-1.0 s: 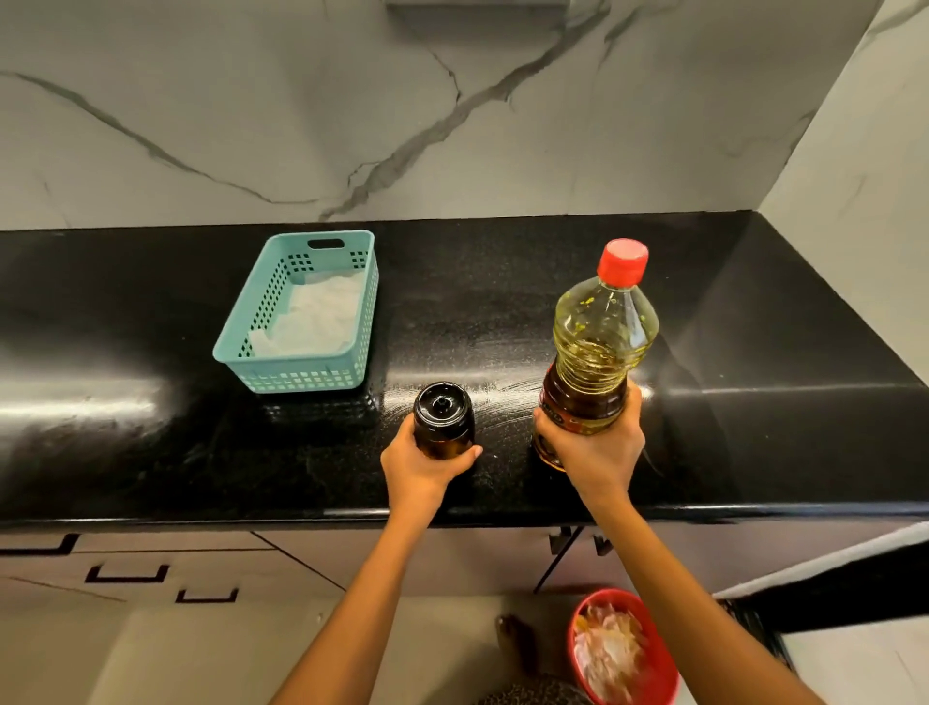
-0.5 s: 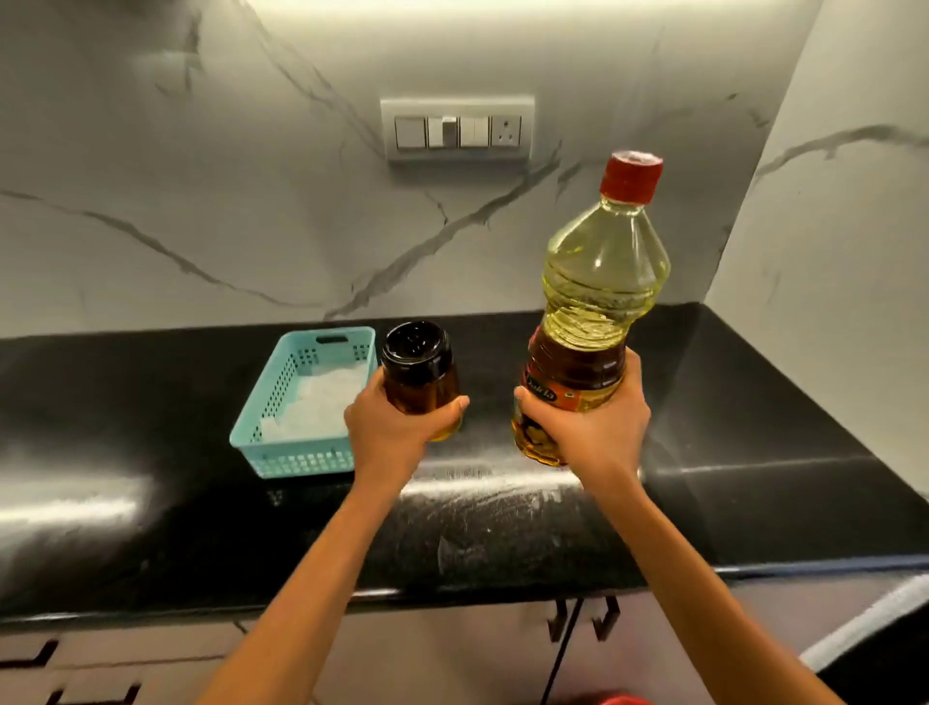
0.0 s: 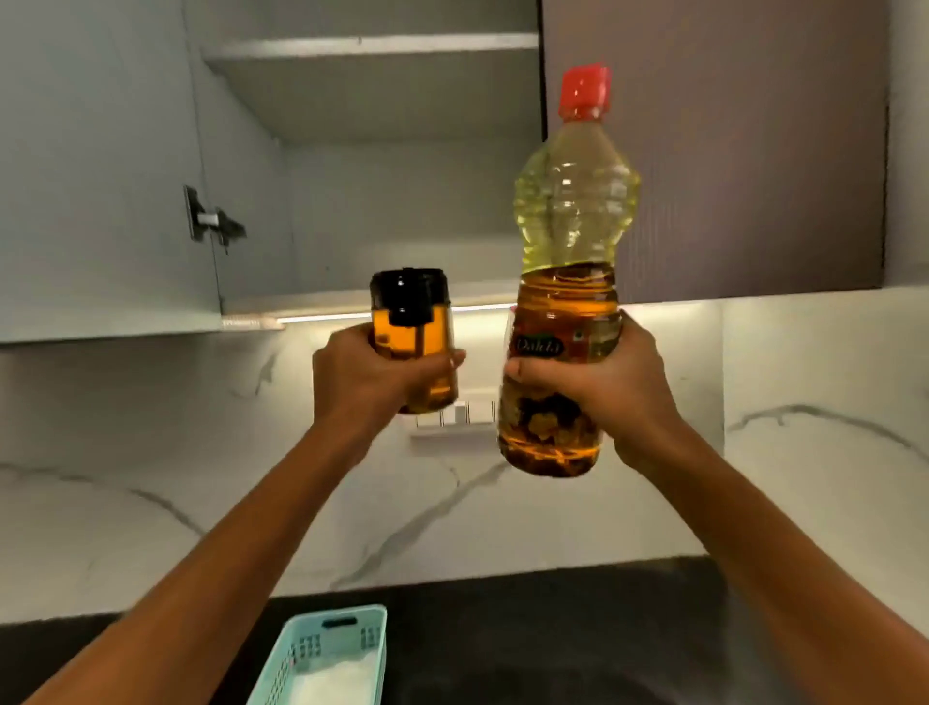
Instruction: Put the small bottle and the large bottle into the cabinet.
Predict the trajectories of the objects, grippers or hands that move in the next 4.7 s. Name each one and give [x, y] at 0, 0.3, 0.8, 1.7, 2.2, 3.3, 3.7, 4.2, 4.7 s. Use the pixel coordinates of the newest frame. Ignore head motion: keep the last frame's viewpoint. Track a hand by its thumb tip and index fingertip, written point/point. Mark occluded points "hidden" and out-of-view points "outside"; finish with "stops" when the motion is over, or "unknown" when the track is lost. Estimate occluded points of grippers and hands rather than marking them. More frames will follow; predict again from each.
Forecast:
small amber bottle with black lid: [414, 340] [388, 233] [379, 237] [382, 253] [382, 253] [382, 253] [382, 253] [381, 253] [389, 265]
large oil bottle with red cap: [568, 283] [529, 166] [480, 172] [460, 202] [453, 209] [448, 230] stops
left hand: [453, 350]/[414, 332] [423, 228]/[376, 221] [406, 231]/[364, 235] [410, 249]/[352, 198] [379, 246]/[356, 198] [371, 252]/[351, 207] [346, 259]/[334, 222] [334, 268]/[326, 231] [333, 270]/[325, 232]
right hand: [511, 369]/[554, 314] [480, 223]/[508, 194] [449, 203]/[483, 189] [474, 259]/[460, 213] [480, 270]/[444, 254] [482, 274]/[433, 273] [442, 227]/[405, 195] [439, 261]/[374, 268] [434, 274]/[383, 285]

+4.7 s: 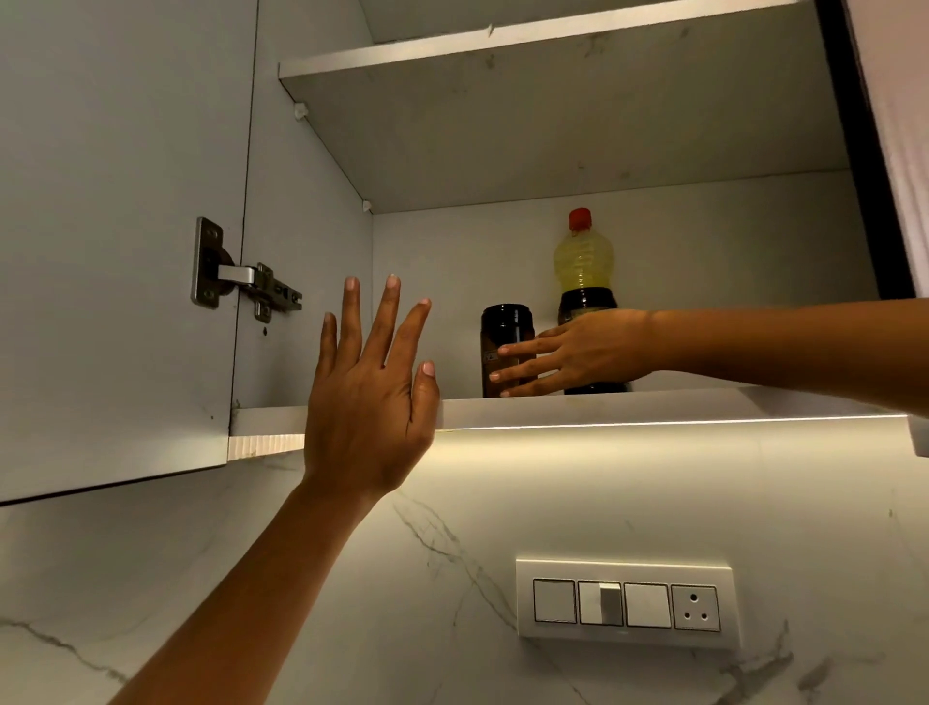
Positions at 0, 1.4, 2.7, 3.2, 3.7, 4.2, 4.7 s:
brown ribbed cabinet door: [113, 225] [113, 225] outside outside outside [474, 153] [472, 208]
left hand: [429, 358]/[419, 294] [429, 420]/[353, 328] unknown
right hand: [577, 368]/[498, 384] [565, 323]/[492, 269] unknown

